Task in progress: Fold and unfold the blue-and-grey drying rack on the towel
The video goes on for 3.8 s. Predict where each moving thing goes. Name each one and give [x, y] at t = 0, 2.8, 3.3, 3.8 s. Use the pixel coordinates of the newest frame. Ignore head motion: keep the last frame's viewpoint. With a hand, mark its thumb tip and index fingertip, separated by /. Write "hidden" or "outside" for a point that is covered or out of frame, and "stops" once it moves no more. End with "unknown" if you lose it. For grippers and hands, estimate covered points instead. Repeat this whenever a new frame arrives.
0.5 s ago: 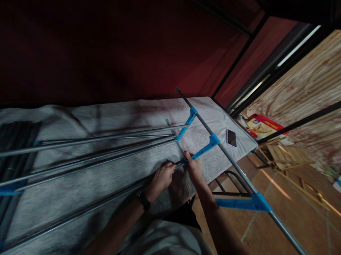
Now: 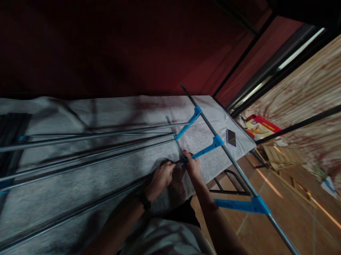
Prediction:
left hand: [171, 170]/[178, 167] [150, 149]/[155, 145] stops

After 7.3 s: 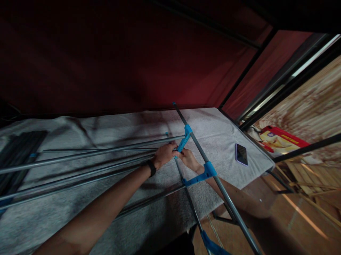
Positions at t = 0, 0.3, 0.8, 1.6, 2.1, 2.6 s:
blue-and-grey drying rack: [160, 170] [160, 171] [160, 171] [139, 176] [135, 178] [136, 180]
left hand: [179, 153]/[179, 151] [178, 152]/[178, 152] [176, 154]/[179, 151] [137, 161]/[143, 155] [155, 151]/[159, 140] [158, 144]/[162, 140]
right hand: [174, 147]/[172, 146] [175, 147]/[173, 145] [173, 149]/[173, 146] [181, 149]/[181, 148] [190, 125]/[184, 129] [188, 127]/[183, 128]

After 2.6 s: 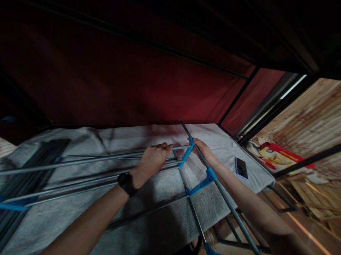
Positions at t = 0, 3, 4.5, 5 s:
blue-and-grey drying rack: [149, 183] [122, 199] [143, 188] [143, 188]
grey metal rod: [117, 157] [136, 152] [89, 195] [92, 186]
left hand: [168, 152]/[171, 149] [150, 153]/[152, 153] [140, 177]/[153, 165] [140, 172]/[154, 162]
right hand: [193, 139]/[188, 140] [192, 140]/[187, 141] [180, 159]/[182, 156] unknown

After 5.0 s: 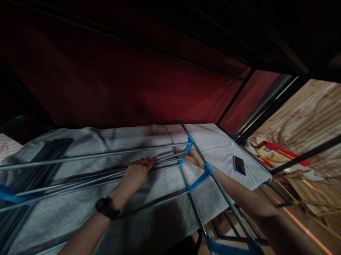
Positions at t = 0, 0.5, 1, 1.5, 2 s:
blue-and-grey drying rack: [146, 184] [145, 183] [117, 202] [112, 208] [113, 206]
grey metal rod: [99, 181] [108, 175] [121, 175] stops
left hand: [142, 168]/[155, 159] [143, 164]/[156, 156] [138, 165]/[146, 157] [65, 187]/[72, 176] [22, 200]/[23, 192]

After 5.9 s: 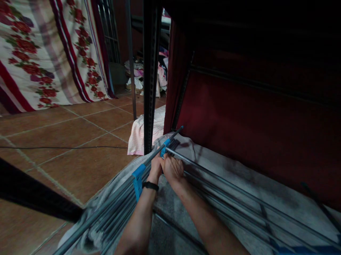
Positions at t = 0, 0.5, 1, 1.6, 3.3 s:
grey metal rod: [218, 193] [218, 192] [219, 195] [222, 196] [228, 203]
left hand: [163, 147]/[163, 147] [160, 147]/[161, 153] [162, 148]/[162, 155] [161, 149]/[162, 155] [161, 141]/[163, 147]
right hand: [160, 159]/[164, 159] [164, 161]/[165, 158] [166, 162]/[165, 157] [165, 163]/[164, 161] [164, 149]/[166, 150]

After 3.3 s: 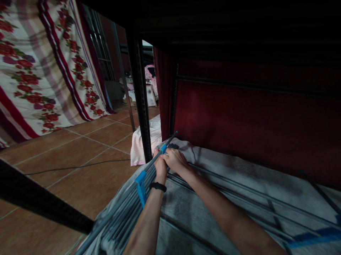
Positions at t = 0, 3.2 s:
grey metal rod: [226, 196] [212, 187]
left hand: [159, 148]/[161, 154] [194, 187]/[194, 180]
right hand: [163, 155]/[165, 156] [288, 249]/[293, 243]

